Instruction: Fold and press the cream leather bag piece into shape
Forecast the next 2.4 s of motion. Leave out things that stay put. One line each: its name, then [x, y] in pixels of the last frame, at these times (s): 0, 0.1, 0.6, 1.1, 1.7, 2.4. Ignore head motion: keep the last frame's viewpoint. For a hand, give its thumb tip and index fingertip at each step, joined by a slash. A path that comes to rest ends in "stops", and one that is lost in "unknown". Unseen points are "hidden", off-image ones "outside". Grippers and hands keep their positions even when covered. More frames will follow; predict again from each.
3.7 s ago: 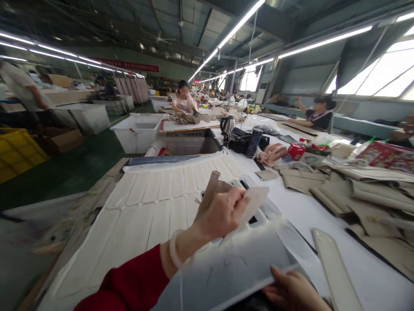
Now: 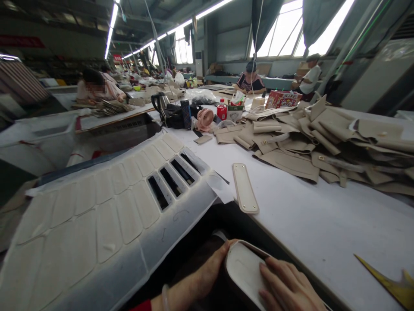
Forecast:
cream oblong insert panel: [257, 280] [257, 280] [261, 282] [260, 282] [262, 284] [269, 286]
cream leather bag body: [254, 289] [253, 290] [255, 290] [254, 289] [257, 292] [263, 292]
left hand: [230, 242]/[246, 246] [230, 241]/[247, 246] [229, 244]/[247, 249] [228, 245]/[241, 246] [232, 248]/[245, 247] [240, 252]/[247, 248]
right hand: [263, 286]/[262, 267] [263, 284]/[261, 268] [259, 292]/[247, 269] [251, 282]/[243, 262] [243, 270]/[238, 256] [244, 272]/[241, 255]

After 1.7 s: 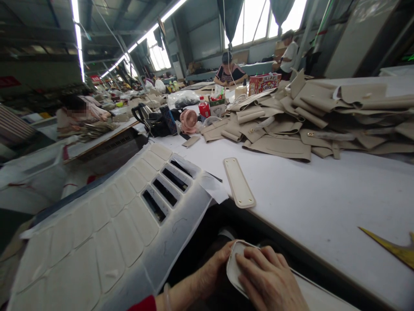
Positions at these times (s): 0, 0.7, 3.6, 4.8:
cream oblong insert panel: [265, 283] [273, 283] [283, 290] [291, 305]
cream leather bag body: [264, 291] [271, 289] [286, 307] outside
left hand: [231, 250]/[245, 246] [238, 254]/[246, 247] outside outside
right hand: [244, 273]/[236, 259] [246, 273]/[239, 256] outside unknown

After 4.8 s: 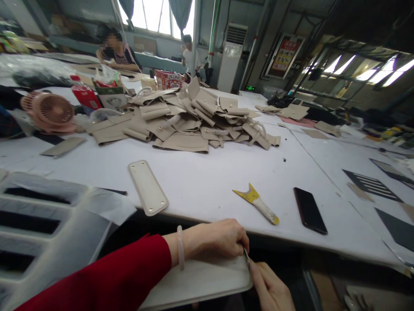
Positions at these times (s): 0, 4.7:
cream oblong insert panel: [197, 278] [173, 274]
cream leather bag body: [199, 289] [169, 282]
left hand: [240, 250]/[250, 257] [152, 258]/[152, 250]

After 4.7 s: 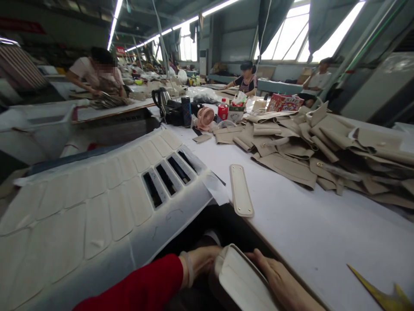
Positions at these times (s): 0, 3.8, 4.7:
cream oblong insert panel: [246, 283] [260, 305] outside
cream leather bag body: [241, 287] [261, 307] outside
left hand: [232, 250]/[231, 243] outside outside
right hand: [254, 250]/[243, 260] outside outside

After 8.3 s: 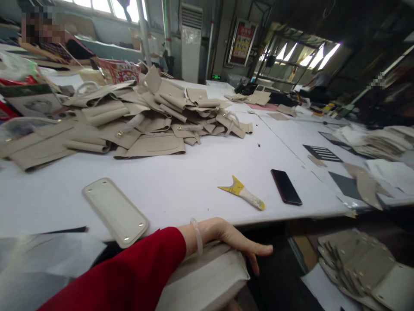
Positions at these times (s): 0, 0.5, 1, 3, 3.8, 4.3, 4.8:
cream oblong insert panel: [204, 283] [205, 280] [201, 289] [202, 301] [214, 282] [207, 292] [199, 300]
cream leather bag body: [202, 278] [202, 273] [201, 286] [204, 308] [215, 285] [208, 297] [199, 299]
yellow forked scraper tool: [243, 193] [241, 192] [286, 256] [267, 269] hidden hidden [263, 248]
left hand: [270, 250]/[256, 281] [241, 284]/[254, 280] [240, 282]/[256, 276] [237, 253]/[228, 265] [235, 249]/[226, 266] [235, 252]/[227, 266] [240, 263]/[234, 245]

